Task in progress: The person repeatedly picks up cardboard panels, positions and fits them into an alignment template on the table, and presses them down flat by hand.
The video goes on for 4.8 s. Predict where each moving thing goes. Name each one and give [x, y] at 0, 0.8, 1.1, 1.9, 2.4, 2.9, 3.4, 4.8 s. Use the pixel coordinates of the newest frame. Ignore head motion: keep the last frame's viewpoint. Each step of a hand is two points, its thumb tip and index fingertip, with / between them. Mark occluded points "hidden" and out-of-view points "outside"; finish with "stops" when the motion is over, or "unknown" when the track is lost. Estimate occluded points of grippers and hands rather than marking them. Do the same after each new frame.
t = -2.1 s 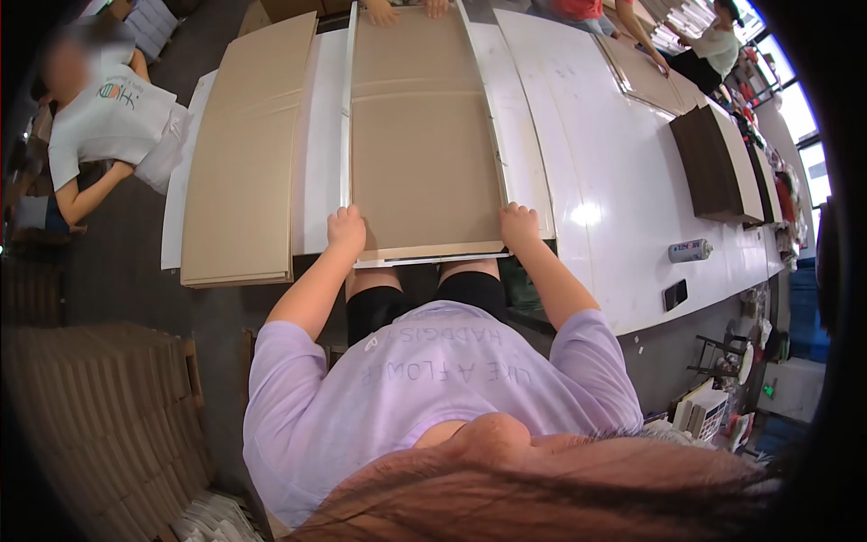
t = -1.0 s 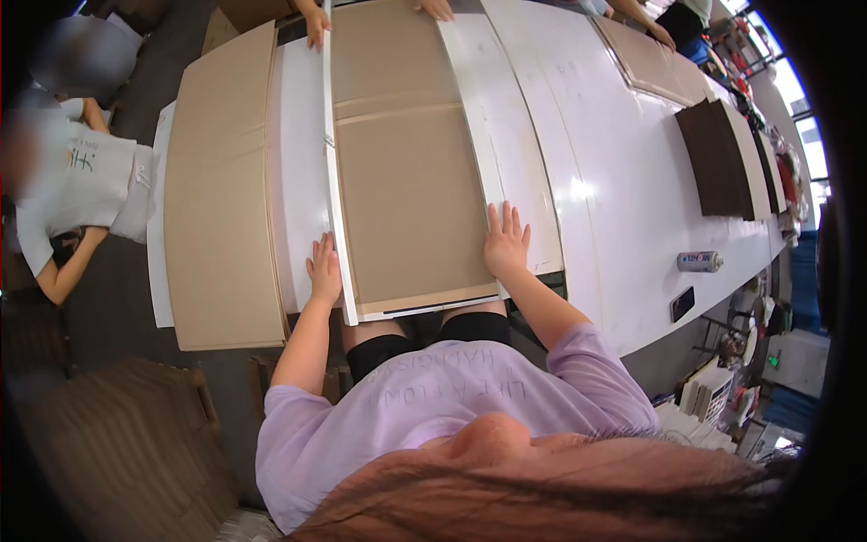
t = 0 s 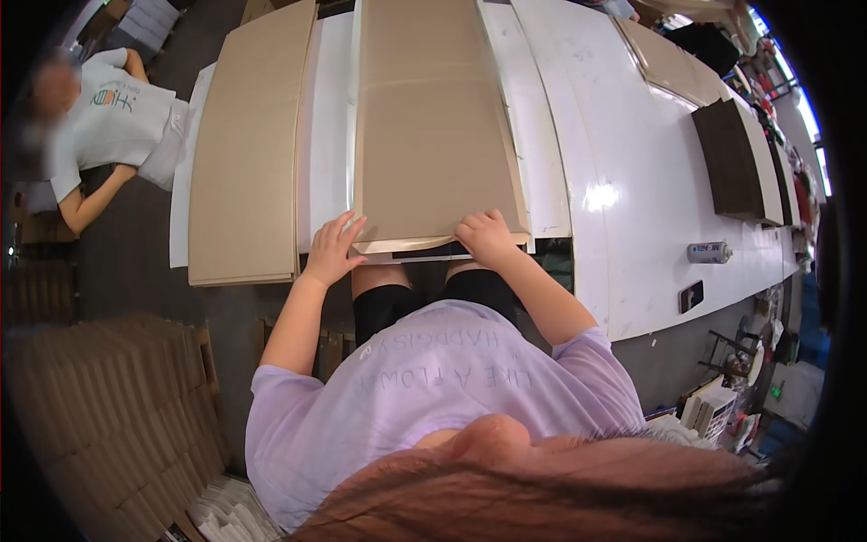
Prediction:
creased brown cardboard panel: [425, 88] [445, 54] [443, 55] [409, 63] [408, 67] [414, 30] [406, 17] [438, 38]
left hand: [360, 251]/[362, 218] [310, 136]/[303, 130] [304, 137]/[294, 133] [304, 132]/[291, 128] [295, 101]/[290, 103] [295, 42]/[290, 35] [310, 36]/[303, 35] [404, 45]/[394, 40]
right hand: [464, 235]/[463, 235] [571, 142]/[572, 131] [567, 136]/[576, 129] [576, 128]/[576, 127] [577, 86]/[577, 91] [373, 30]/[368, 14] [357, 24]/[372, 17] [547, 49]/[540, 46]

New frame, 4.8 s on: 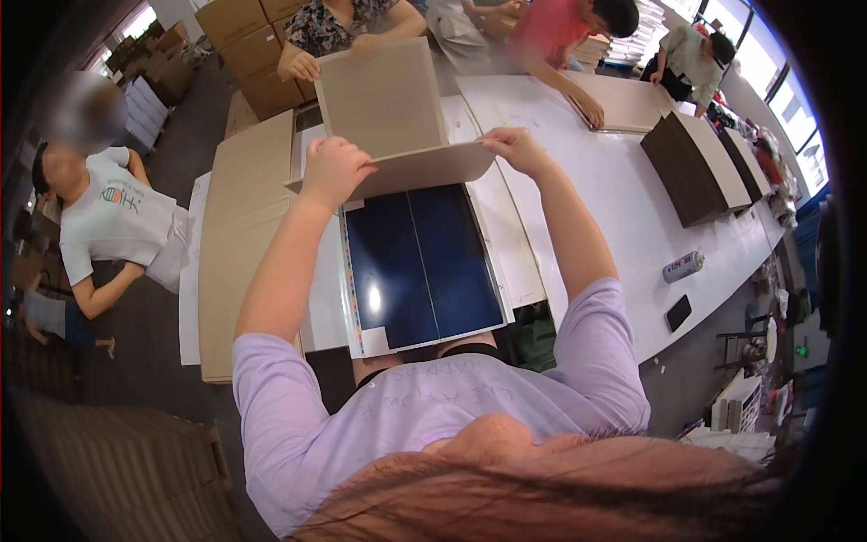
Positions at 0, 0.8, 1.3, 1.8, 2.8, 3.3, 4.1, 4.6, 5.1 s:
creased brown cardboard panel: [398, 150] [396, 195] [398, 196] [392, 172] [243, 238] [244, 226] stops
left hand: [370, 169]/[362, 165] [350, 301]/[348, 283] [344, 322]/[347, 307] [380, 330]/[344, 304] [250, 374]/[237, 381] [298, 345]/[280, 326] [346, 367]/[316, 358] [370, 347]/[347, 327] [344, 341]/[321, 325]
right hand: [484, 145]/[479, 143] [490, 270]/[482, 252] [500, 288]/[495, 278] [474, 282]/[472, 260] [519, 299]/[515, 289] [516, 276]/[522, 258] outside/[232, 538] outside [513, 298]/[525, 262]

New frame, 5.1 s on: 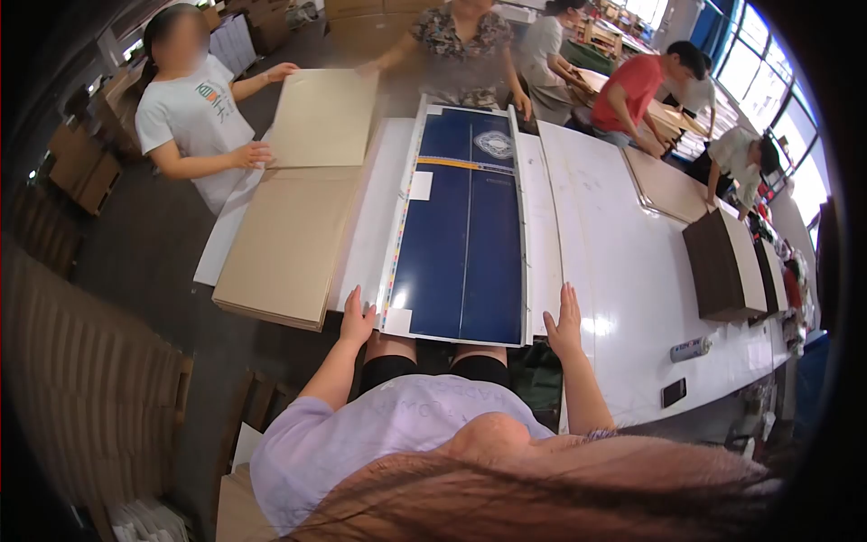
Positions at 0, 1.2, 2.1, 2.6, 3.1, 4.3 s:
creased brown cardboard panel: [669, 187] [669, 187] [669, 187] [603, 211] [603, 213] [459, 198]
left hand: [373, 308]/[357, 286] [390, 303]/[376, 278] [400, 303]/[388, 279] [416, 307]/[410, 282] [537, 294]/[537, 301] [384, 305]/[384, 290]
right hand: [544, 314]/[564, 285] [546, 349]/[549, 346] [576, 318]/[576, 314] [616, 302]/[602, 282] [606, 309]/[600, 305] [523, 319]/[529, 291]

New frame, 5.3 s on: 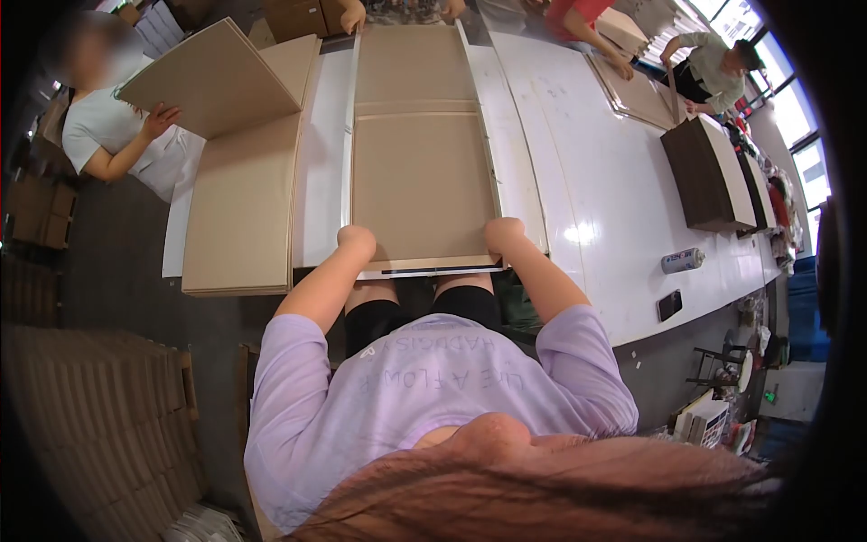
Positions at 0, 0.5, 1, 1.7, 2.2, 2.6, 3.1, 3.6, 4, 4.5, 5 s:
creased brown cardboard panel: [417, 122] [417, 117] [426, 112] [423, 125] [424, 121] [430, 103] [430, 97] [428, 94] [415, 97] [408, 97] [415, 89]
left hand: [360, 249]/[361, 249] [354, 233]/[337, 210] [368, 231]/[367, 210] [344, 229]/[327, 209] [352, 263]/[343, 235] [333, 202]/[337, 192] [327, 149]/[324, 142] [321, 138]/[313, 133] [320, 141]/[312, 135] [319, 147]/[315, 144] [318, 89]/[310, 84]
right hand: [500, 249]/[492, 222] [503, 204]/[514, 184] [498, 218]/[507, 198] [476, 215]/[486, 192] [442, 262]/[443, 257] [523, 190]/[519, 171] [539, 161]/[539, 152] [538, 141]/[545, 137] [542, 148]/[543, 143] [541, 146]/[543, 144] [442, 120]/[425, 106]

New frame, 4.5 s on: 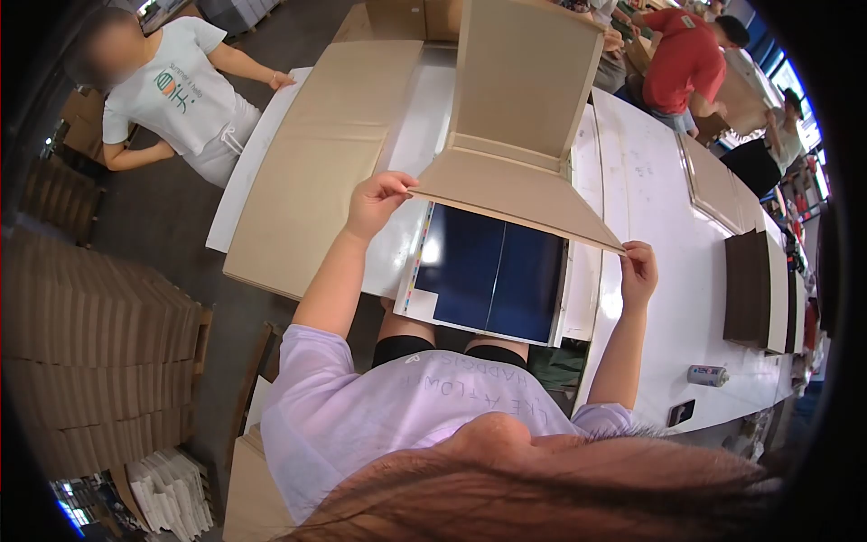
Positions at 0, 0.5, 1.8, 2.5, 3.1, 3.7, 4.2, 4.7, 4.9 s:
creased brown cardboard panel: [507, 156] [514, 148] [531, 118] [547, 124] [531, 171] [518, 180] [508, 184] stops
left hand: [405, 192]/[402, 191] [418, 132]/[411, 123] [457, 113]/[443, 107] [544, 132]/[536, 124] [443, 220]/[444, 204] [432, 272]/[442, 249] [395, 272]/[407, 267] [407, 269]/[415, 277] [429, 275]/[419, 274]
right hand: [623, 254]/[626, 255] [542, 214]/[532, 198] [544, 138]/[537, 118] [606, 156]/[610, 138] [590, 267]/[621, 221] [581, 305]/[586, 283] [569, 306]/[560, 318] stops

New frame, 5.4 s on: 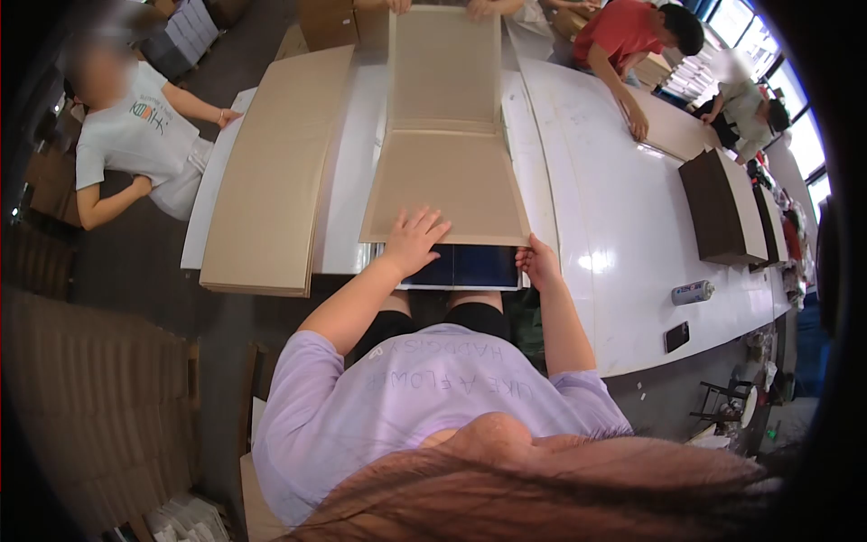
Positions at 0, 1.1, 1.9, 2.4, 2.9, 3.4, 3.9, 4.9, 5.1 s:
creased brown cardboard panel: [442, 135] [446, 128] [262, 90] [283, 144] [287, 151] [282, 145] stops
left hand: [438, 244]/[447, 222] [438, 244]/[448, 228] [244, 204]/[252, 198] [247, 268]/[252, 268] [250, 267]/[226, 269] [305, 157]/[293, 154] [346, 225]/[335, 211] [357, 256]/[352, 242] [358, 263]/[351, 242]
right hand: [534, 233]/[521, 248] [540, 274]/[567, 256] [540, 276]/[566, 256] unknown

